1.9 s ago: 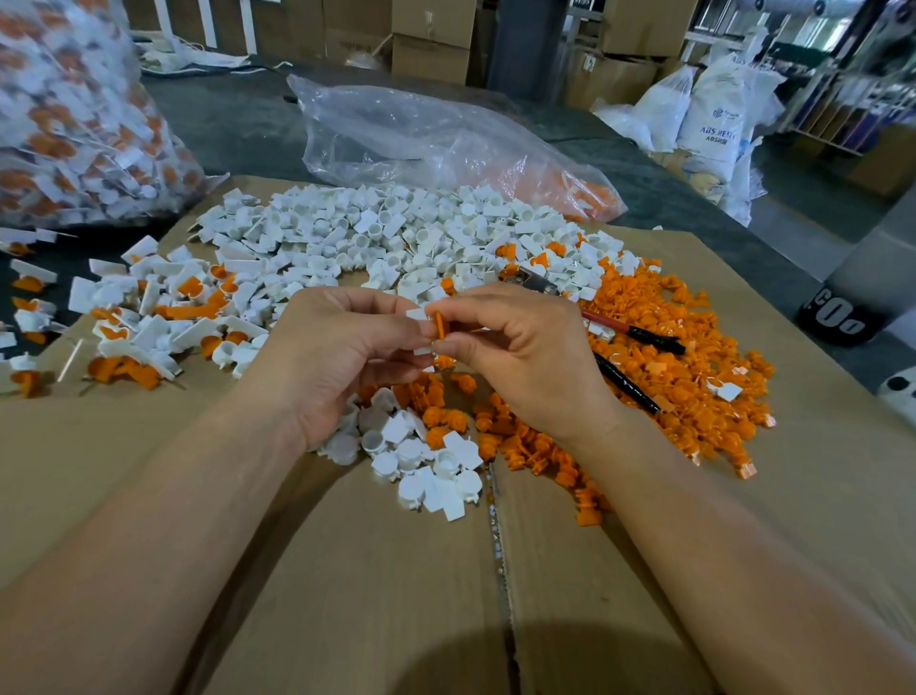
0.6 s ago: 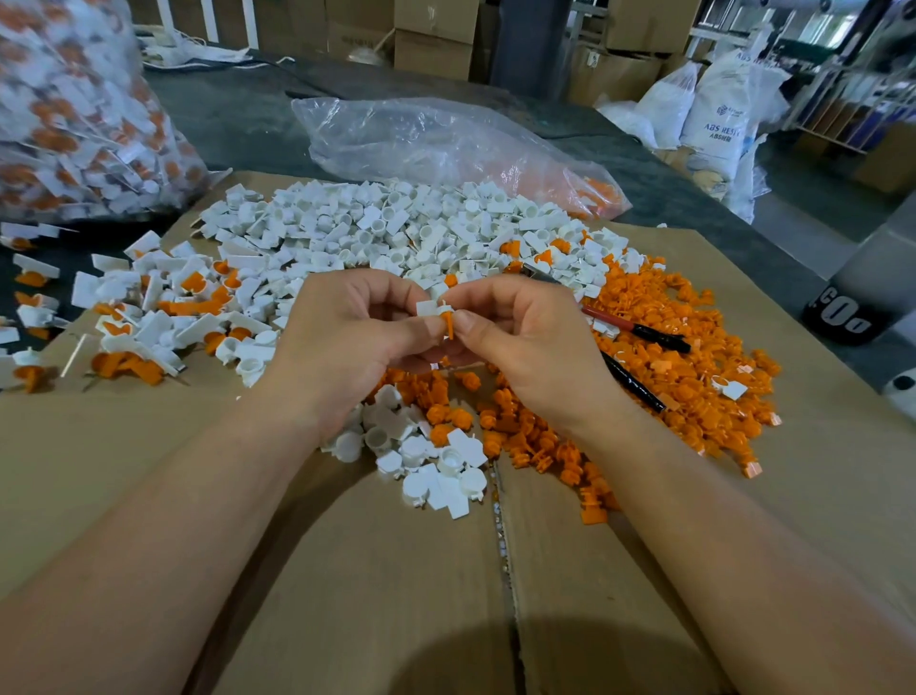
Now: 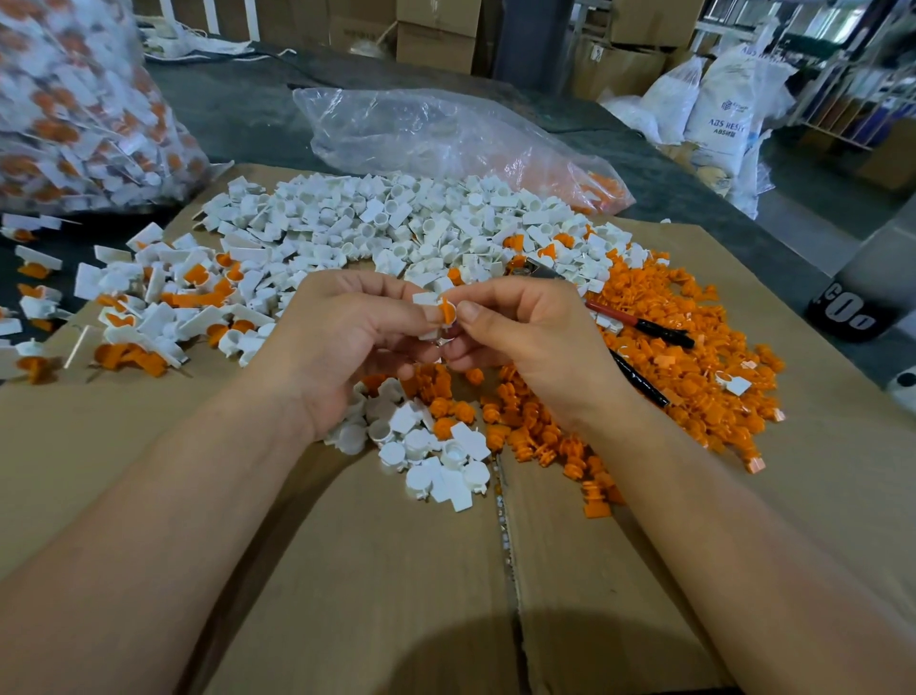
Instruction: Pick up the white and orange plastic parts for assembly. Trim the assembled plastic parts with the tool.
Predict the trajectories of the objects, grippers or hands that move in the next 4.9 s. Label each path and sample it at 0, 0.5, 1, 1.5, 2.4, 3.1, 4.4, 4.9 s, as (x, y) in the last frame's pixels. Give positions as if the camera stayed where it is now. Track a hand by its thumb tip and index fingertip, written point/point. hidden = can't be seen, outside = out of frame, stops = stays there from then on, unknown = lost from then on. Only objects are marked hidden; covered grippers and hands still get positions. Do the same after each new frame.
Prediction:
pliers with red and black handles: (598, 311) (598, 311) (598, 311) (577, 312) (504, 280) (480, 292) (467, 299) (590, 270)
white plastic part: (428, 301) (430, 303) (427, 302) (426, 301) (388, 247) (381, 241) (380, 248) (214, 203)
orange plastic part: (448, 312) (449, 313) (446, 312) (445, 311) (409, 243) (400, 238) (398, 248) (190, 202)
left hand: (449, 329)/(438, 320) (452, 328)/(442, 322) (449, 327)/(431, 319) (440, 326)/(425, 318) (415, 246)/(398, 249) (404, 250)/(394, 246) (402, 259)/(392, 255) (201, 201)/(244, 216)
right hand: (453, 309)/(436, 303) (455, 314)/(439, 306) (539, 303)/(566, 262) (543, 345)/(589, 300) (486, 297)/(503, 263) (469, 318)/(489, 296) (461, 331)/(482, 318) (562, 296)/(605, 270)

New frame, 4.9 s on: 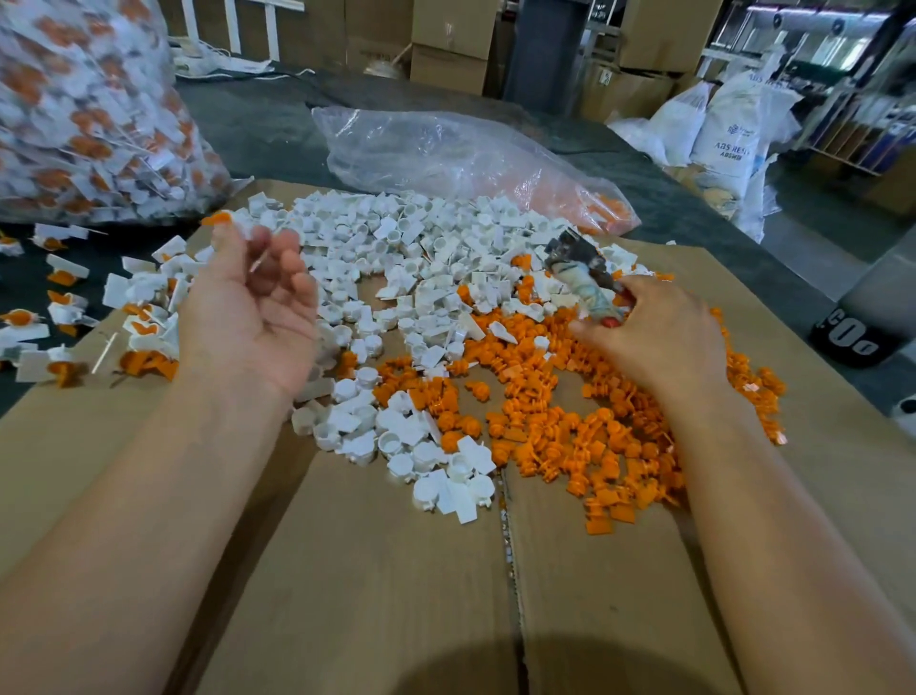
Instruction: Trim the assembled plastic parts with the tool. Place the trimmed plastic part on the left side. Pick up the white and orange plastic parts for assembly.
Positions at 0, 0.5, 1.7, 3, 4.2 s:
pliers with red and black handles: (595, 292) (585, 326) (605, 342) stops
white plastic part: hidden hidden (443, 351) (454, 319) (438, 308)
left hand: (227, 218)/(267, 234) (255, 227)/(270, 232) (439, 336)/(445, 327) (445, 323)/(451, 313) (452, 329)/(451, 298)
right hand: (567, 315)/(610, 290) (542, 350)/(595, 308) (452, 370)/(451, 354) (468, 313)/(461, 303) (462, 321)/(476, 330)

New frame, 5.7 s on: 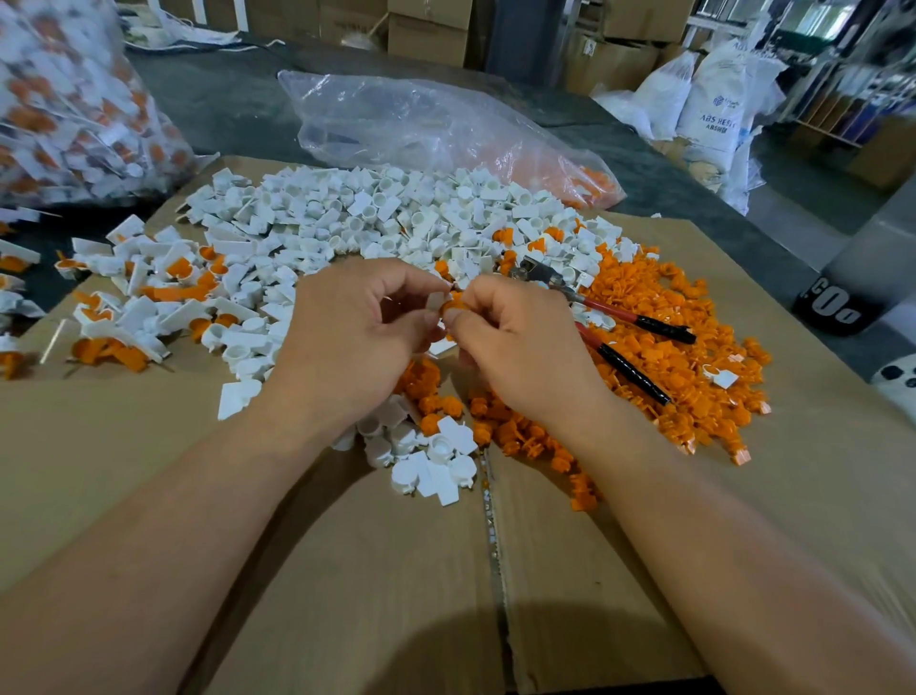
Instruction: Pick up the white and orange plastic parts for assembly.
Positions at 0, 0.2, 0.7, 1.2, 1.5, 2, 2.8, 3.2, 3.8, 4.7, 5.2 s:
white plastic part: (435, 301) (438, 307) (431, 303) (418, 282) (420, 281) (413, 288) (414, 292) (415, 285) (423, 317) (413, 304) (412, 304)
orange plastic part: (455, 302) (456, 308) (447, 310) (435, 298) (437, 294) (436, 303) (434, 303) (435, 300) (437, 317) (432, 313) (431, 313)
left hand: (446, 310)/(470, 290) (452, 313)/(471, 300) (441, 305)/(459, 294) (423, 296)/(442, 274) (432, 304)/(444, 280) (434, 314)/(432, 298) (431, 322)/(431, 299) (433, 311)/(434, 289) (433, 329)/(430, 314) (427, 328)/(424, 315) (425, 326)/(426, 313)
right hand: (446, 307)/(466, 341) (449, 311)/(474, 337) (432, 314)/(457, 332) (429, 305)/(426, 279) (433, 305)/(432, 260) (425, 321)/(423, 258) (421, 328)/(417, 276) (434, 306)/(423, 303) (432, 320)/(425, 326) (431, 327)/(419, 273) (430, 327)/(421, 269)

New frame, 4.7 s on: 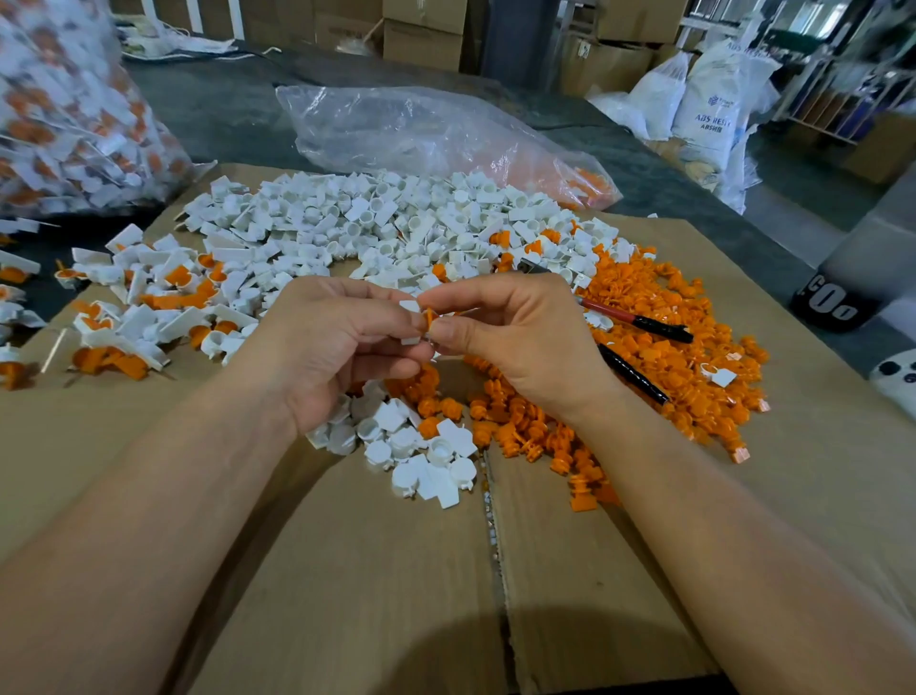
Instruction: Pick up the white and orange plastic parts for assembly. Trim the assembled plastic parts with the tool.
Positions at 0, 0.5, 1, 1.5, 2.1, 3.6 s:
pliers with red and black handles: (593, 315) (593, 315) (593, 315) (573, 316) (545, 247) (450, 299)
white plastic part: (411, 308) (410, 308) (410, 302) (406, 302) (381, 276) (355, 258)
orange plastic part: (429, 317) (428, 316) (430, 315) (427, 315) (403, 278) (373, 256)
left hand: (424, 332)/(422, 319) (423, 330)/(423, 317) (425, 329)/(419, 308) (423, 328)/(416, 307) (403, 285)/(397, 280) (375, 261)/(371, 257)
right hand: (428, 331)/(416, 277) (428, 331)/(418, 274) (522, 261)/(521, 232) (542, 356)/(582, 284) (562, 292)/(554, 221) (444, 332)/(443, 312)

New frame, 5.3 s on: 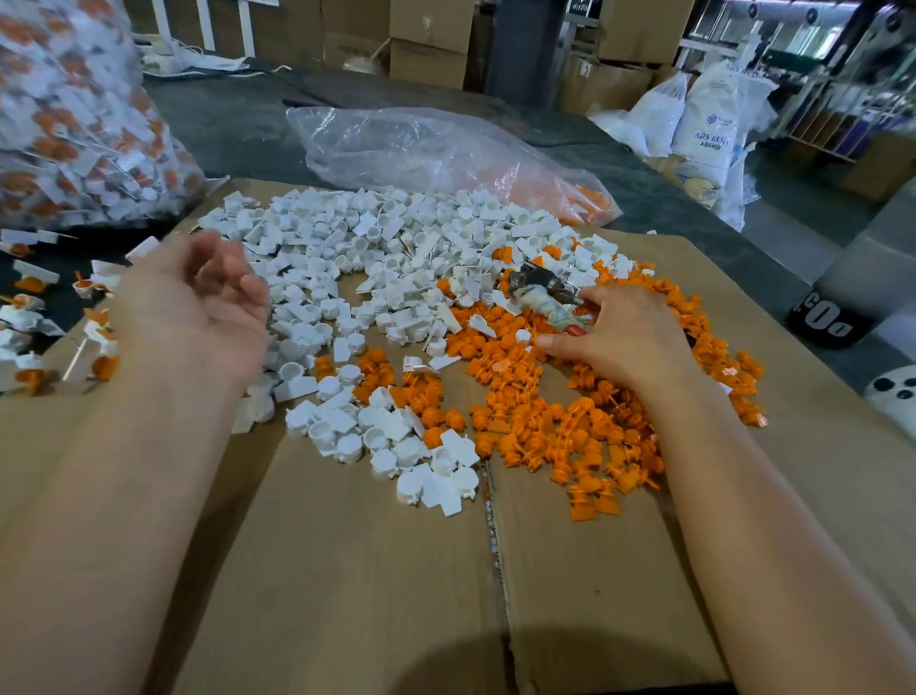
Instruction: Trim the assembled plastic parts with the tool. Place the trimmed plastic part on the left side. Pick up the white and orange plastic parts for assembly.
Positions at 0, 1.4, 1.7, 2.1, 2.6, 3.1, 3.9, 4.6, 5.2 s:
pliers with red and black handles: (564, 311) (603, 336) stops
white plastic part: hidden (380, 323) (410, 306) (413, 307) (412, 301) (433, 307) (443, 319) (424, 310) (420, 311)
orange plastic part: hidden hidden hidden hidden (461, 310) (448, 318) (455, 323) (441, 320) (439, 323)
left hand: (221, 243)/(220, 248) (430, 316)/(440, 324) (413, 300)/(423, 310) (442, 310)/(414, 312) (427, 318)/(432, 296) (439, 334)/(451, 303) (451, 349)/(454, 305) (437, 333)/(446, 312) (435, 335)/(430, 321)
right hand: (528, 334)/(577, 289) (451, 362)/(454, 353) (465, 325)/(463, 323) (460, 315)/(464, 315) (463, 301)/(446, 275) (453, 302)/(445, 292) (455, 321)/(455, 322) (433, 327)/(433, 295) (437, 329)/(433, 293)

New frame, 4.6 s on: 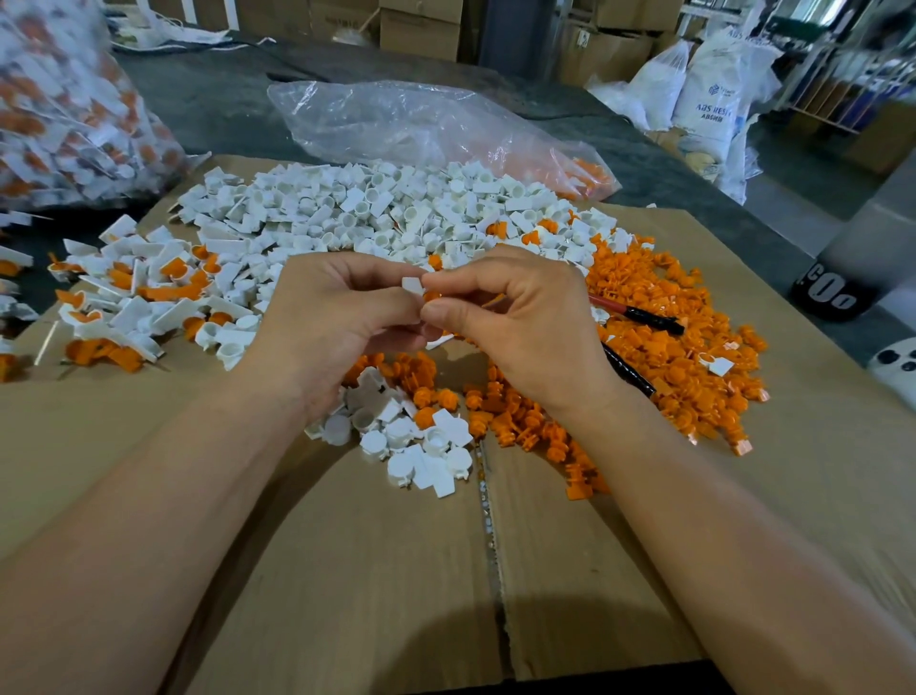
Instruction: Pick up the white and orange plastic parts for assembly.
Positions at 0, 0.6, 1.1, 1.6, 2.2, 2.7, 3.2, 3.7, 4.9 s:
left hand: (426, 309)/(435, 287) (425, 311)/(419, 297) (428, 322)/(424, 306) (421, 309)/(412, 297) (423, 309)/(413, 291) (426, 306)/(417, 293) (432, 308)/(422, 298) (433, 298)/(427, 295) (415, 295)/(409, 284)
right hand: (422, 303)/(422, 270) (426, 305)/(422, 267) (427, 309)/(419, 278) (424, 311)/(421, 258) (432, 308)/(423, 256) (421, 308)/(420, 246) (426, 312)/(424, 254) (421, 320)/(430, 245) (503, 263)/(532, 204)

